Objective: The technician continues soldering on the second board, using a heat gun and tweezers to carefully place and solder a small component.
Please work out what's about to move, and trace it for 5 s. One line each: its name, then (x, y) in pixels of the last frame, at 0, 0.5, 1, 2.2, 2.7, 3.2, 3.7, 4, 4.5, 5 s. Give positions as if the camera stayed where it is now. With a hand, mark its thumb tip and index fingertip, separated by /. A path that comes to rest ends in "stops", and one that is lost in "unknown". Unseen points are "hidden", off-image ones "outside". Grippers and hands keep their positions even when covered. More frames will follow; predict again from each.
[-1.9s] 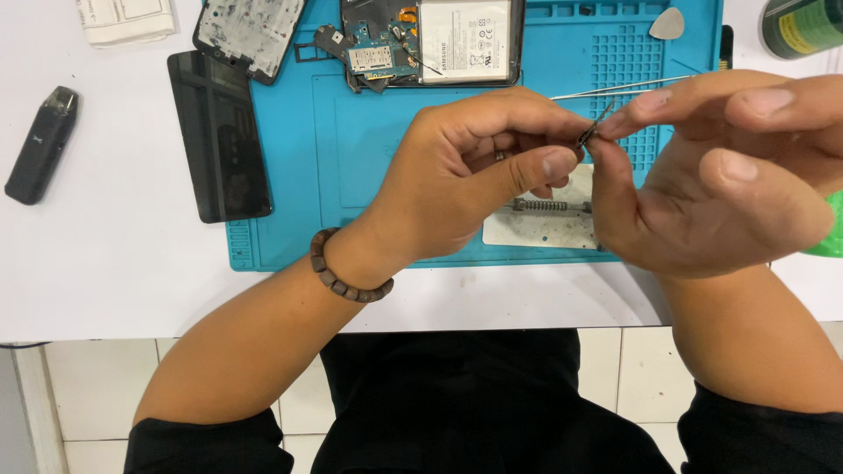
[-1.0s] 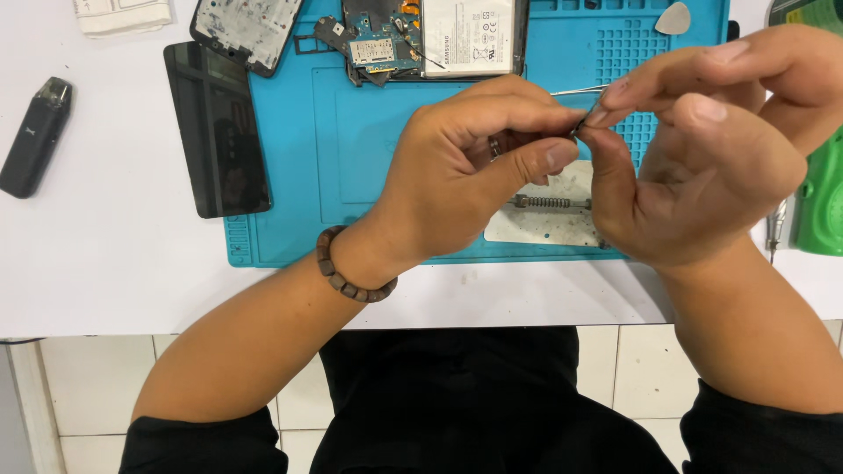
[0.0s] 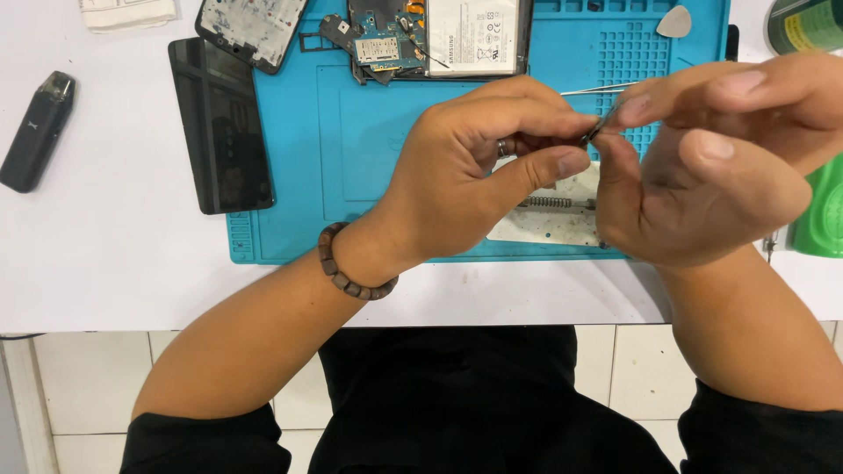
right hand: (630, 106)/(701, 142) (625, 121)/(791, 166) (729, 143)/(637, 138) (623, 108)/(703, 198) (617, 119)/(741, 187) (611, 149)/(783, 168) (619, 124)/(672, 200) (614, 126)/(665, 188) (632, 120)/(665, 208) (616, 125)/(770, 191)

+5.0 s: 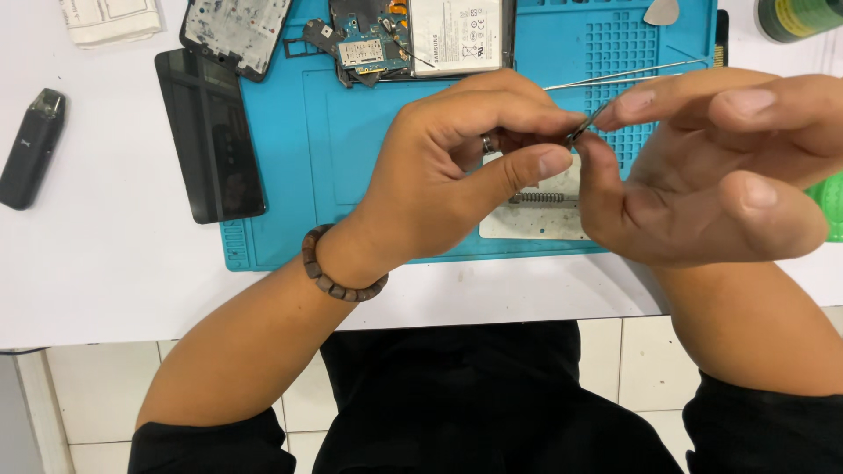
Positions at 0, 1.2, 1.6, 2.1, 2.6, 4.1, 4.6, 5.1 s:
small narrow charging circuit board: (586, 124) (577, 124) (578, 125) (583, 126) (585, 135) (589, 131) (582, 121) (553, 99)
left hand: (562, 160)/(578, 124) (558, 155)/(572, 125) (562, 160)/(574, 127) (563, 163)/(574, 126) (565, 170)/(574, 140) (561, 167)/(579, 136) (557, 152)/(572, 132) (536, 125)/(554, 104)
right hand: (600, 118)/(748, 181) (611, 139)/(712, 70) (606, 100)/(709, 173) (597, 134)/(751, 150) (596, 153)/(710, 113) (607, 127)/(699, 191) (612, 126)/(675, 199) (612, 127)/(665, 196)

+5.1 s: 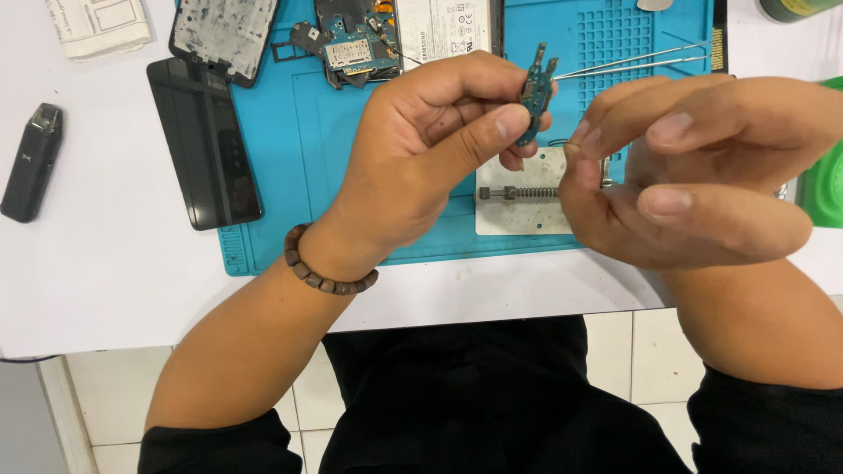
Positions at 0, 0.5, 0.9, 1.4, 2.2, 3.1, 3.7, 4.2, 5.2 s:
small narrow charging circuit board: (535, 95) (515, 79) (511, 78) (512, 81) (506, 78) (520, 59) (509, 66) (529, 85) (525, 98)
left hand: (517, 122)/(537, 100) (494, 95)/(518, 88) (492, 93)/(508, 84) (496, 96)/(509, 98) (487, 86)/(508, 89) (499, 82)/(519, 44) (477, 67)/(523, 36) (510, 117)/(532, 56) (505, 117)/(527, 73)
right hand: (599, 121)/(650, 192) (617, 51)/(720, 16) (587, 66)/(736, 9) (553, 64)/(648, 13) (621, 45)/(614, 106) (442, 371)/(492, 372) (518, 100)/(526, 33) (554, 83)/(562, 59) (563, 88)/(567, 67)

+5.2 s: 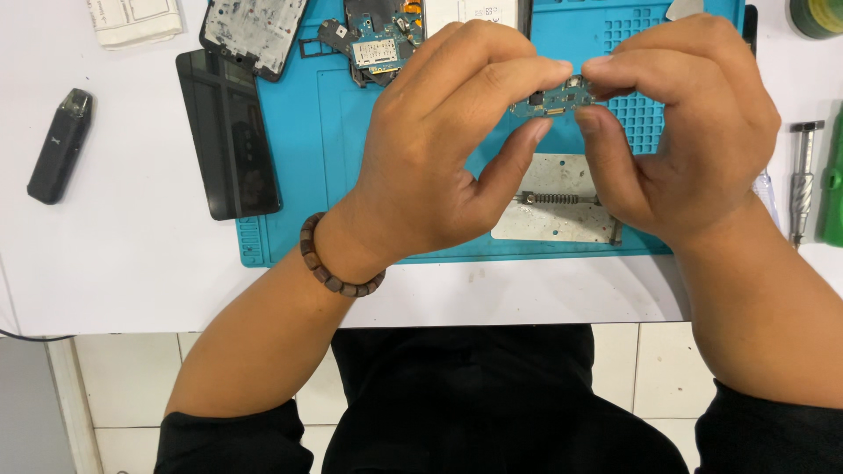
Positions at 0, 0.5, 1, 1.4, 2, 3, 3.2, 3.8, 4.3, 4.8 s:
small narrow charging circuit board: (556, 99) (554, 97) (559, 99) (565, 96) (560, 86) (576, 140) (583, 123) (520, 52) outside outside
left hand: (539, 116)/(562, 74) (541, 116)/(560, 72) (546, 120)/(558, 77) (541, 110)/(559, 85) (524, 86)/(539, 72) (533, 132)/(550, 118) (551, 131)/(558, 122) (512, 71)/(506, 56) outside (287, 0)/outside
right hand: (593, 91)/(598, 71) (590, 92)/(596, 65) (597, 97)/(596, 71) (601, 89)/(591, 71) (600, 88)/(588, 82) (590, 155)/(594, 121) (601, 121)/(592, 94) (561, 200)/(578, 197) (520, 194)/(538, 200) (563, 197)/(574, 173)

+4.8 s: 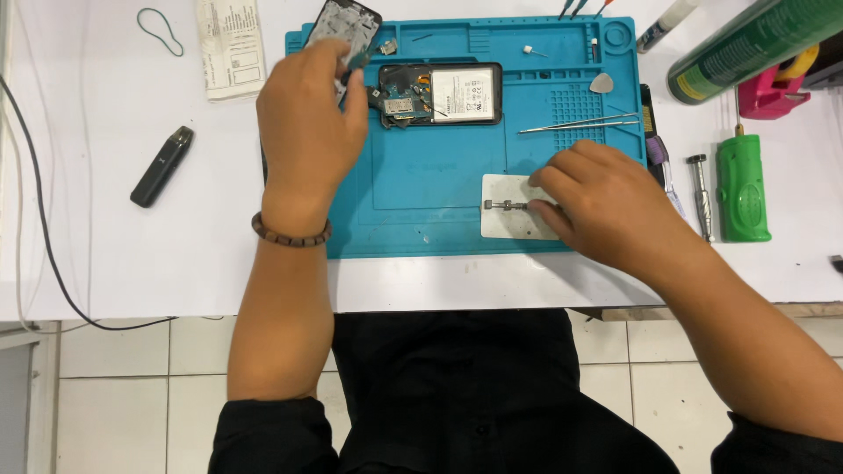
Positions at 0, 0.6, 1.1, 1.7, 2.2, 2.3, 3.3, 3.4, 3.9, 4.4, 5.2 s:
small narrow charging circuit board: (353, 59) hidden hidden hidden hidden hidden hidden hidden hidden (371, 82) (371, 82)
phone motherboard with SIM slot: (404, 108) (404, 108) (403, 99) (399, 85) (416, 69) (417, 67) (379, 60) (382, 61) (419, 104) (568, 212) (568, 203)
left hand: (354, 72)/(349, 54) (373, 86)/(356, 84) (389, 111)/(394, 71) (384, 77)/(390, 80) (391, 65)/(390, 87) (390, 62)/(393, 84) (355, 57)/(365, 79) (357, 59)/(374, 70) (419, 111)/(434, 95) (543, 207)/(581, 187) (558, 223)/(572, 175)
right hand: (533, 203)/(539, 186) (518, 175)/(524, 163) (564, 216)/(575, 200) (588, 219)/(595, 208) (550, 169)/(558, 128) (520, 146)/(533, 83) (430, 75)/(424, 73) (434, 77)/(422, 73) (559, 175)/(565, 141) (591, 225)/(606, 207) (598, 214)/(605, 197)

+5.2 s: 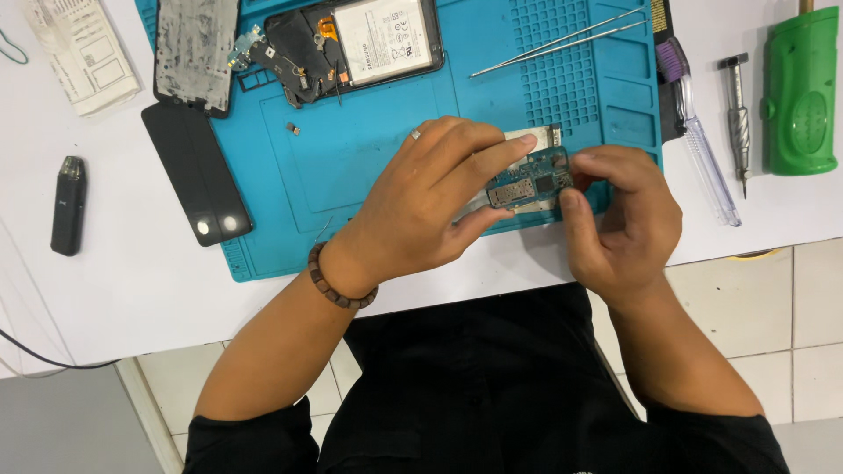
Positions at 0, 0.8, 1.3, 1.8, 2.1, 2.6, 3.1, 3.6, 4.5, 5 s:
phone motherboard with SIM slot: (529, 180) (523, 181) (546, 199) (612, 183) (611, 180) (610, 176) (547, 181) (535, 177) (531, 178) (528, 179)
left hand: (517, 212)/(526, 149) (529, 233)/(511, 212) (545, 228)/(542, 212) (468, 172)/(459, 188) (500, 197)/(489, 166) (530, 189)/(515, 169) (501, 176)/(490, 179) (497, 182)/(488, 173) stops
right hand: (574, 185)/(582, 161) (514, 252)/(544, 149) (532, 248)/(575, 147) (590, 215)/(663, 139) (588, 211)/(656, 136) (583, 202)/(645, 136) (536, 211)/(589, 127) (528, 205)/(543, 125) stops

